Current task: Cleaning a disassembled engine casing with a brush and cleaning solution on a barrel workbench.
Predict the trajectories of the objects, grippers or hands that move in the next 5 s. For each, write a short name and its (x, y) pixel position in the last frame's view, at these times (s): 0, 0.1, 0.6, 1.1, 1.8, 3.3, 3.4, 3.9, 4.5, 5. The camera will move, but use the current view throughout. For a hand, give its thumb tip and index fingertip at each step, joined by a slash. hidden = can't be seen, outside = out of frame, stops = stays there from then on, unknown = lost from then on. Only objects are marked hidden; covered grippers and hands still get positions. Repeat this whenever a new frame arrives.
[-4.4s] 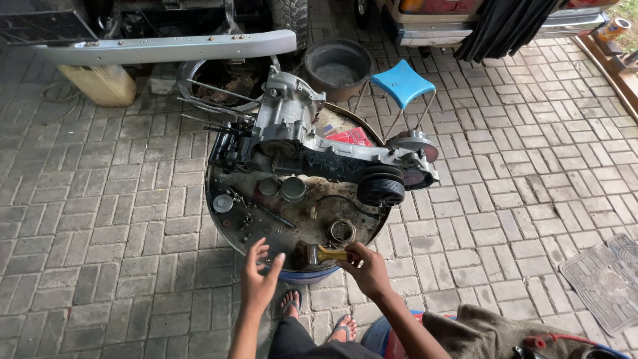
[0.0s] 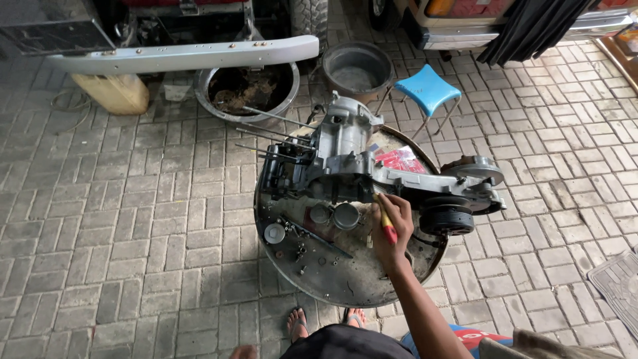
paintbrush with yellow and red handle: (382, 212) (379, 213) (373, 217) (397, 208) (400, 225) (399, 212) (388, 210) (366, 212) (382, 215) (375, 209)
left hand: (259, 335)/(246, 338) (252, 312)/(247, 312) (360, 167)/(356, 139) (360, 165)/(350, 148) (362, 165)/(350, 148) (322, 242)/(312, 211) (325, 249)/(315, 222) (327, 254)/(320, 227) (327, 249)/(311, 218) (326, 250)/(310, 219)
right hand: (377, 205)/(379, 195) (370, 207)/(374, 195) (365, 213)/(365, 204) (395, 196)/(396, 188) (401, 210)/(400, 210) (391, 220)/(396, 211) (379, 223)/(382, 209) (360, 220)/(362, 210) (375, 225)/(376, 212) (371, 219)/(372, 208)

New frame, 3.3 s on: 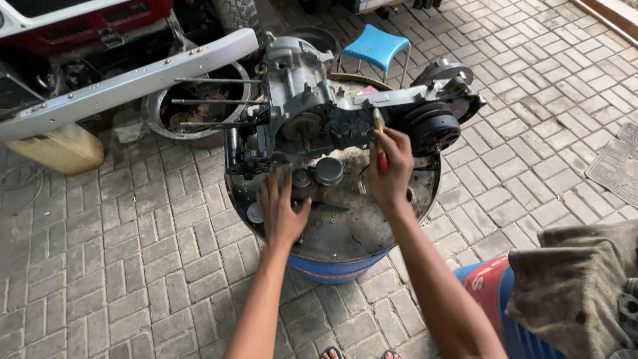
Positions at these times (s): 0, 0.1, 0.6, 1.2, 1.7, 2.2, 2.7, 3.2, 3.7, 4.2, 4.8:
paintbrush with yellow and red handle: (379, 132) (368, 137) (345, 146) (362, 141) (353, 138) (340, 151) (374, 153) (395, 145) (360, 157) (350, 155) (363, 139)
left hand: (311, 201)/(290, 172) (317, 208)/(298, 184) (321, 211)/(303, 184) (319, 207)/(291, 178) (318, 208)/(290, 180) (318, 209)/(290, 182) (317, 209)/(293, 185) (316, 209)/(292, 187) (315, 209)/(293, 189) (315, 208)/(294, 192) (315, 208)/(297, 196)
right hand: (374, 144)/(375, 131) (363, 156)/(361, 136) (342, 159)/(340, 145) (359, 155)/(355, 140) (352, 151)/(349, 138) (337, 160)/(337, 146) (374, 154)/(370, 149) (401, 148)/(400, 145) (377, 151)/(366, 155) (361, 149)/(348, 155) (366, 139)/(362, 131)

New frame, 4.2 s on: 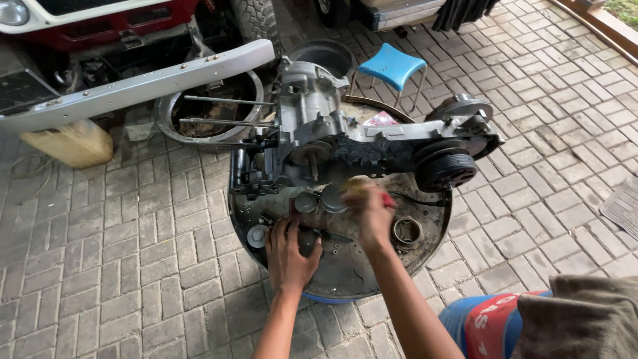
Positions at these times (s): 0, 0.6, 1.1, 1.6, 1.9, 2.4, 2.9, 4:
paintbrush with yellow and red handle: (358, 188) (373, 174) (349, 185) (363, 181) (311, 187) (310, 190) (323, 195) (359, 185)
right hand: (370, 183)/(356, 188) (376, 175)/(372, 165) (351, 184)/(344, 182) (356, 194)/(361, 175) (307, 199)/(307, 177) (307, 195)/(303, 182) (321, 212)/(320, 192) (371, 179)/(359, 179)

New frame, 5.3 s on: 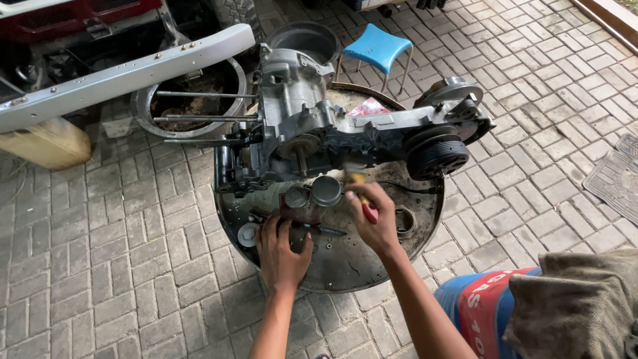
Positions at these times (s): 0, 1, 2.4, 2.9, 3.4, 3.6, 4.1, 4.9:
paintbrush with yellow and red handle: (359, 186) (330, 184) (394, 171) (401, 161) (401, 161) (387, 170) (365, 176) (337, 156)
right hand: (349, 194)/(345, 189) (317, 199)/(316, 193) (400, 164)/(395, 168) (404, 161)/(399, 156) (409, 152)/(397, 149) (397, 164)/(387, 168) (373, 163)/(367, 175) (338, 165)/(345, 167)

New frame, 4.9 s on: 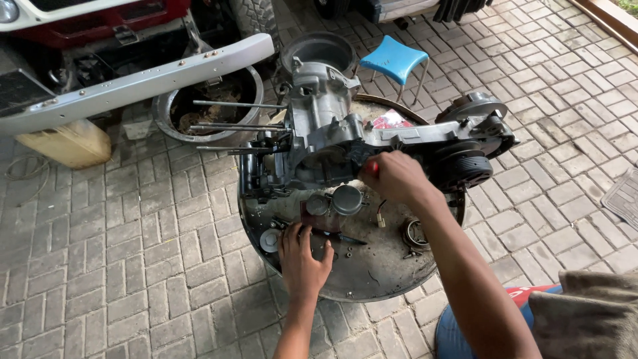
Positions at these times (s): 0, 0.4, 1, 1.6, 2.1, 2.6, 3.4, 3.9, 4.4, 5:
paintbrush with yellow and red handle: (361, 167) (358, 164) (347, 200) (387, 197) (404, 183) (411, 178) (415, 183) (391, 189) (503, 167) (517, 179)
right hand: (361, 176)/(367, 178) (357, 173)/(359, 172) (352, 212)/(342, 200) (396, 201)/(392, 193) (413, 177)/(409, 174) (408, 181)/(409, 173) (413, 178)/(417, 170) (381, 194)/(384, 184) (527, 163)/(513, 166) (530, 178)/(523, 176)

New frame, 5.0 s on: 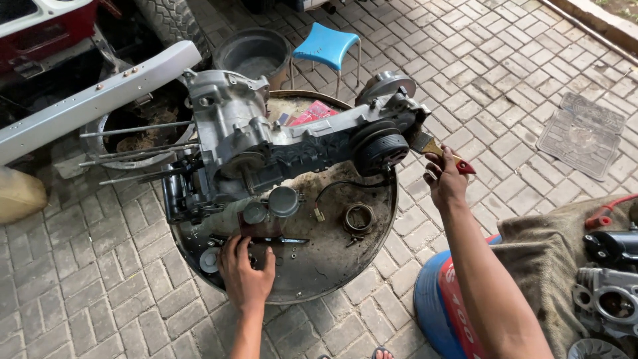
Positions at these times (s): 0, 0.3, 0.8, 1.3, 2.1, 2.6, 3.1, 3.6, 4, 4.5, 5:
paintbrush with yellow and red handle: (437, 151) (441, 143) (400, 177) (380, 187) (353, 184) (342, 193) (346, 189) (323, 186) (297, 158) (354, 140) (257, 102)
right hand: (447, 148)/(442, 147) (444, 145)/(443, 136) (404, 174)/(402, 170) (393, 191)/(385, 188) (348, 187)/(352, 178) (336, 198)/(340, 182) (340, 191)/(345, 175) (322, 195)/(320, 171) (311, 149)/(298, 148) (352, 135)/(351, 133) (246, 80)/(257, 109)

